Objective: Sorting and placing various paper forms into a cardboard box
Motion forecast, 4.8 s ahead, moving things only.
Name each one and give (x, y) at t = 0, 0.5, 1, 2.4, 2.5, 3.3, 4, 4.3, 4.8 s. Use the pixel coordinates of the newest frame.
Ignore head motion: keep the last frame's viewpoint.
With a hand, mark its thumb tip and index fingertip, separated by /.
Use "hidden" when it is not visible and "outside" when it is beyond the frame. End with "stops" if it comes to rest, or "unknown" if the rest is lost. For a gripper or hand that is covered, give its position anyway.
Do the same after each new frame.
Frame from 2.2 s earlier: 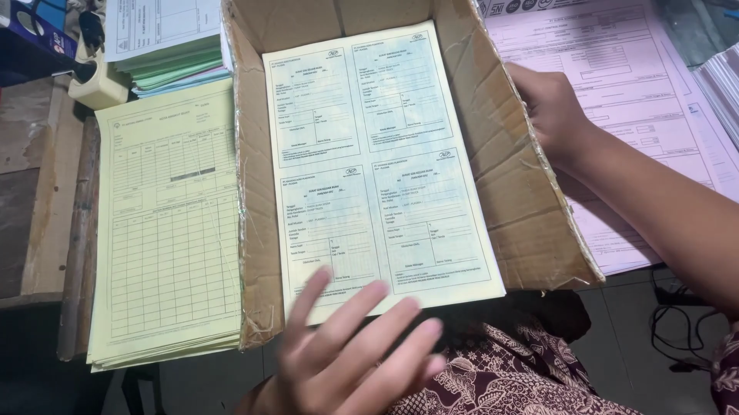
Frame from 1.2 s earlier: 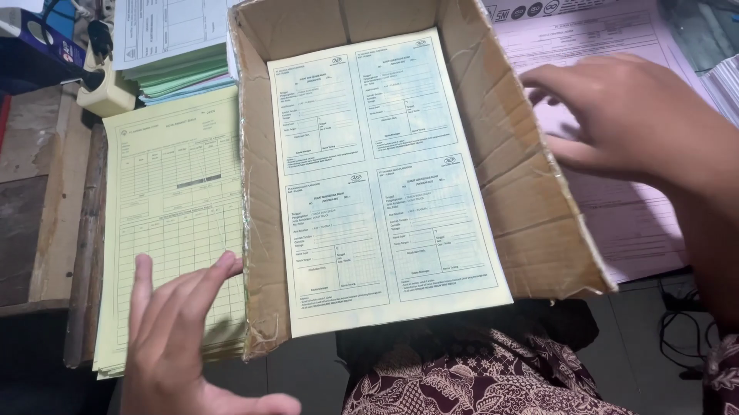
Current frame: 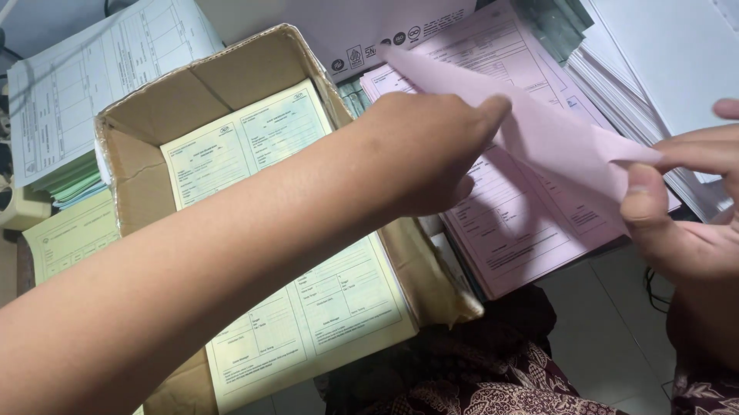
pink full-page form: (537, 138) (550, 165) (454, 193) (242, 240) (243, 240) (252, 243) stops
yellow table form: (75, 242) (75, 242) (75, 242) (75, 242) (75, 242) (75, 242) (59, 341) (73, 335) (33, 348)
left hand: (458, 180)/(484, 131) (476, 107)/(468, 131) (350, 176)/(370, 168) (253, 386)/(230, 329) (221, 361)/(227, 336) outside/(174, 393) (145, 406)/(104, 365) outside/(64, 384) outside
right hand: (629, 177)/(642, 160) (625, 193)/(644, 183) (522, 165)/(521, 112) (291, 265)/(281, 238) (298, 267)/(284, 239) (400, 381)/(356, 299) (70, 287)/(85, 271) (95, 292)/(63, 268) outside

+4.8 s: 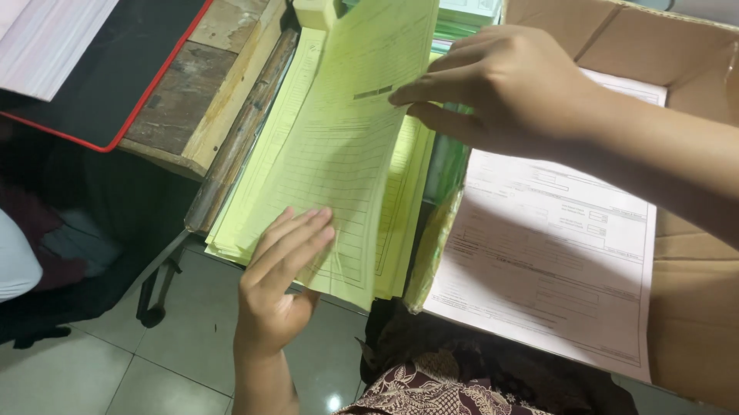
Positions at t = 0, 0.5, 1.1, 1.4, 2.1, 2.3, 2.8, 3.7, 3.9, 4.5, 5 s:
open cardboard box: (577, 190) (577, 190) (577, 190) (577, 190) (577, 190) (577, 190) (567, 188) (564, 190) (559, 190) (582, 200) (582, 200)
yellow table form: (341, 150) (528, 157) (552, 203) (574, 204) (554, 198) (553, 205) stops
left hand: (298, 274)/(328, 233) (535, 314)/(530, 313) (666, 365)/(651, 353) (670, 360)/(656, 349) (535, 305)/(540, 289) (529, 365)/(548, 275) (449, 342)/(423, 249) (446, 309)/(429, 268) (445, 311)/(430, 266) (594, 347)/(698, 244) outside
right hand: (406, 111)/(393, 105) (660, 138)/(712, 146) (686, 376)/(679, 268) (698, 341)/(676, 308) (613, 368)/(621, 310) (600, 404)/(629, 288) outside/(694, 311) (643, 372)/(675, 339) (637, 375)/(670, 343) (738, 365)/outside (729, 328)/outside

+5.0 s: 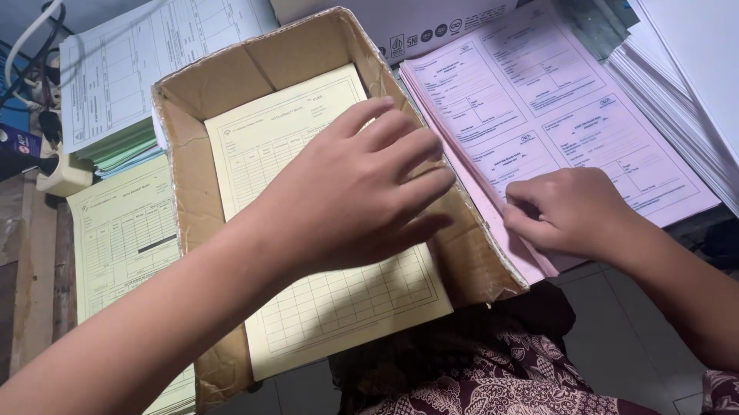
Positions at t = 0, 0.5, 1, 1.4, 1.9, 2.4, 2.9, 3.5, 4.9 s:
pink four-panel form: (548, 127) (561, 127) (571, 128) (577, 129) (548, 132) (550, 134) (562, 135) (403, 149) (316, 195)
left hand: (458, 214)/(430, 183) (496, 157)/(508, 162) (516, 149)/(513, 164) (514, 129)/(508, 151) (497, 119)/(492, 143) (477, 128)/(492, 146) (515, 130)/(506, 125) (300, 242)/(302, 222) (253, 318)/(252, 342)
right hand: (508, 210)/(532, 219) (523, 199)/(563, 213) (544, 199)/(566, 212) (571, 172)/(578, 202) (572, 174)/(582, 182) (582, 178)/(592, 181) (619, 169)/(614, 152) (512, 173)/(510, 83) (434, 321)/(380, 268)

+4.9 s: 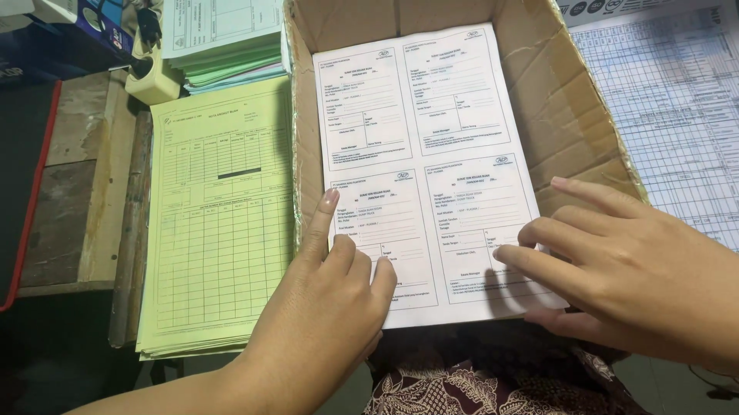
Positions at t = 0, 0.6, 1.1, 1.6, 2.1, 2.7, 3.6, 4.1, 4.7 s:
yellow table form: (219, 210) (219, 210) (219, 210) (203, 225) (202, 230) (200, 219) (424, 191) (434, 180) (425, 176)
left hand: (362, 278)/(355, 302) (355, 320)/(288, 189) (351, 342)/(306, 286) (289, 322)/(247, 257) (251, 300)/(233, 260) (240, 367)/(149, 323) (484, 327)/(487, 328) (524, 331)/(496, 301) (528, 339)/(487, 289)
right hand: (542, 323)/(505, 256) (591, 249)/(603, 102) (549, 323)/(545, 207) unknown

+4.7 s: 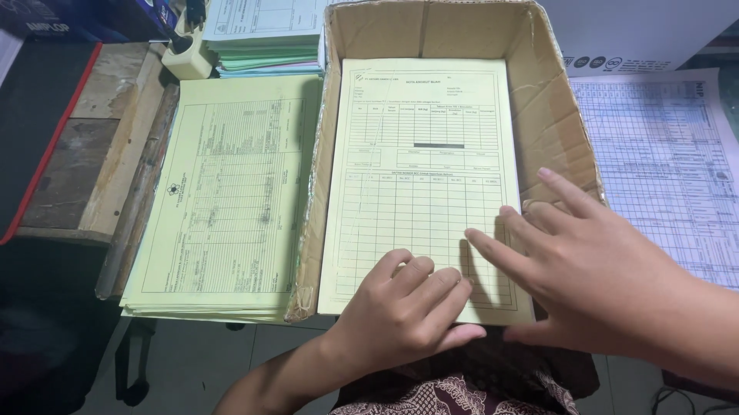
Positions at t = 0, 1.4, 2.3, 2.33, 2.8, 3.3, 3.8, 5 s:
pink dense grid form: (670, 173) (670, 173) outside outside outside outside (640, 234) (520, 206)
left hand: (492, 334)/(463, 286) (462, 326)/(463, 310) (640, 206)/(658, 192) (644, 200)/(661, 192) (667, 182)/(654, 198) outside/(702, 179) (545, 179)/(584, 176) (470, 329)/(475, 251)
right hand: (506, 350)/(473, 236) (669, 224)/(657, 197) (659, 259)/(665, 265) (662, 259)/(664, 261) (693, 268)/(716, 282) outside/(727, 213) (721, 189)/(686, 183) (618, 221)/(603, 160)

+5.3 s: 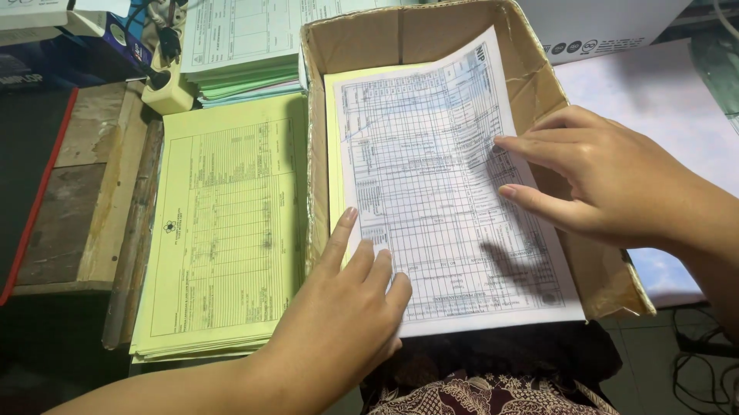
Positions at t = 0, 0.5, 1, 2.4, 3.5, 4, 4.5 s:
yellow form with flower logo: (225, 217) (225, 217) (225, 217) (225, 217) (237, 224) (232, 229) (253, 210)
left hand: (400, 340)/(385, 288) (391, 335)/(366, 296) (409, 352)/(393, 272) (376, 339)/(339, 298) (324, 309)/(285, 248) (306, 285)/(291, 244) (280, 337)/(274, 297)
right hand: (510, 197)/(497, 145) (521, 192)/(504, 156) (617, 111)/(579, 74) (541, 137)/(542, 99) (609, 153)/(584, 157) (501, 243)/(498, 218) (396, 180)/(347, 107)

